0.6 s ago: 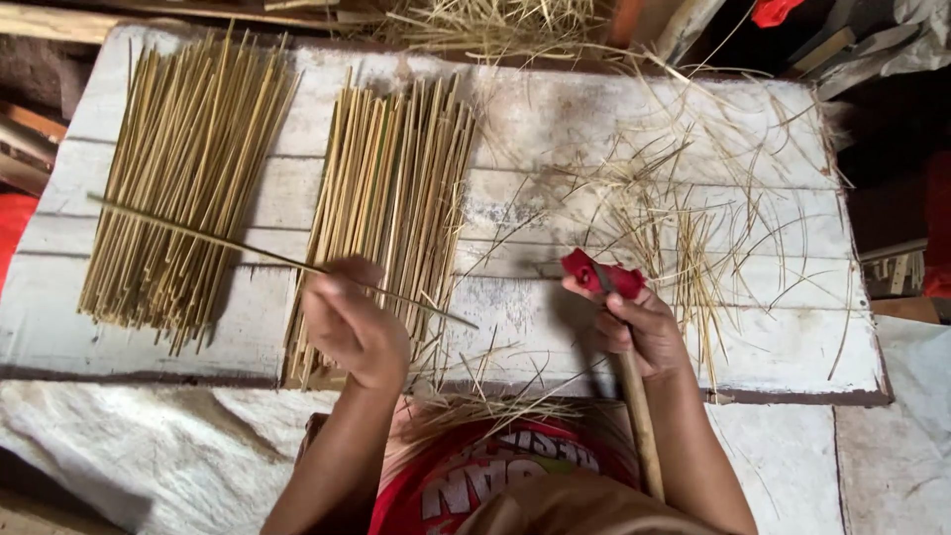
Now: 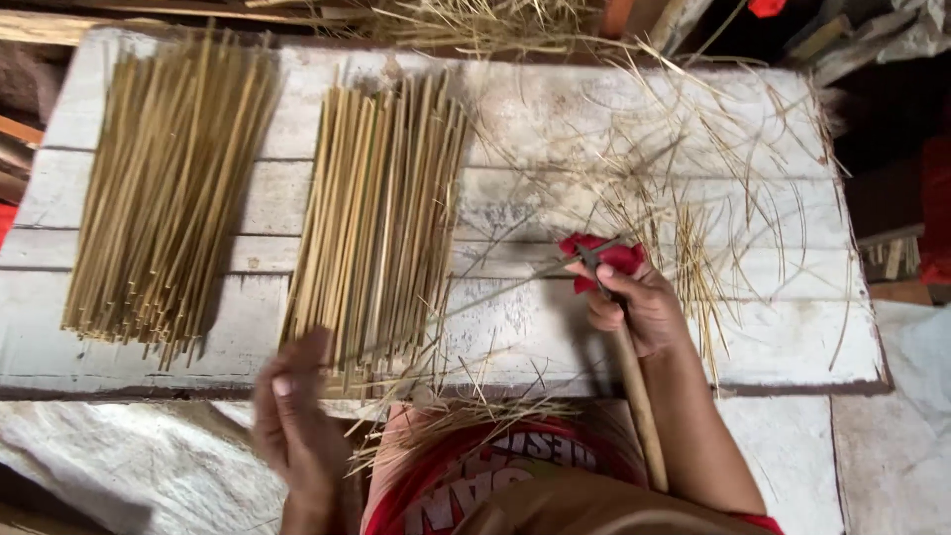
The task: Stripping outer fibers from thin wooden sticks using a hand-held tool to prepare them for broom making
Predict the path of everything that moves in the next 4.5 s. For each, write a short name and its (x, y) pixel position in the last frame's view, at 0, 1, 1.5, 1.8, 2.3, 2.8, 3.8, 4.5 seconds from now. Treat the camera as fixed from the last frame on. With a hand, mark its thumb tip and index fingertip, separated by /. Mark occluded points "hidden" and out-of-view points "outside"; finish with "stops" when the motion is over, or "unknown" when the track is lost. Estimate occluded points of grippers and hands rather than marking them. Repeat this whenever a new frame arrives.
thin wooden stick: (468, 306) (512, 307) (514, 300) (512, 303) (506, 313) (508, 321) (513, 315) (510, 311)
knife with long wooden handle: (630, 372) (563, 393) (544, 399) (637, 358) (618, 365) (621, 364) (564, 393) (639, 348)
red cloth pad: (600, 256) (508, 295) (496, 312) (586, 222) (558, 253) (563, 254) (508, 312) (596, 227)
left hand: (323, 366)/(331, 345) (460, 359)/(471, 355) (461, 366)/(472, 358) (462, 372)/(473, 343) (453, 373)/(464, 351) (461, 388)/(475, 361) (465, 380)/(476, 362) (457, 377)/(465, 365)
right hand: (598, 275)/(589, 266) (527, 318)/(519, 319) (500, 338)/(483, 326) (585, 257)/(564, 233) (562, 283)/(542, 272) (549, 280)/(535, 251) (514, 333)/(496, 305) (582, 259)/(557, 225)

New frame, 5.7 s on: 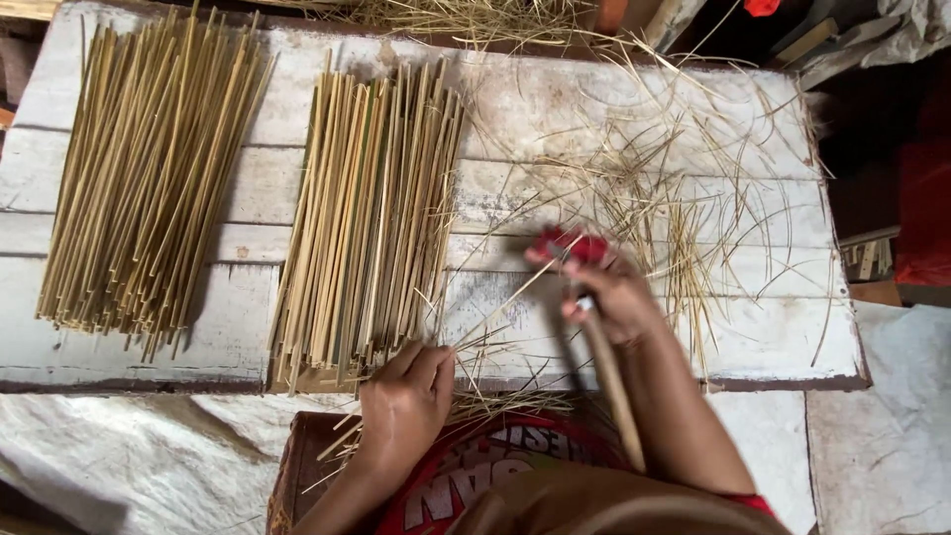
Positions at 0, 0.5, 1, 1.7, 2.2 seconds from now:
thin wooden stick: (505, 308) (493, 319) (506, 310) (437, 294) (273, 206)
knife with long wooden handle: (603, 360) (584, 371) (618, 371) (593, 341) (464, 244)
red cloth pad: (572, 247) (547, 272) (586, 253) (552, 225) (365, 82)
left hand: (447, 353)/(451, 357) (454, 355)/(454, 338) (461, 359)/(462, 355) (387, 365)/(401, 348) (215, 313)/(219, 299)
right hand: (555, 279)/(539, 253) (537, 300)/(523, 281) (574, 281)/(560, 257) (546, 248)/(531, 246) (348, 108)/(349, 105)

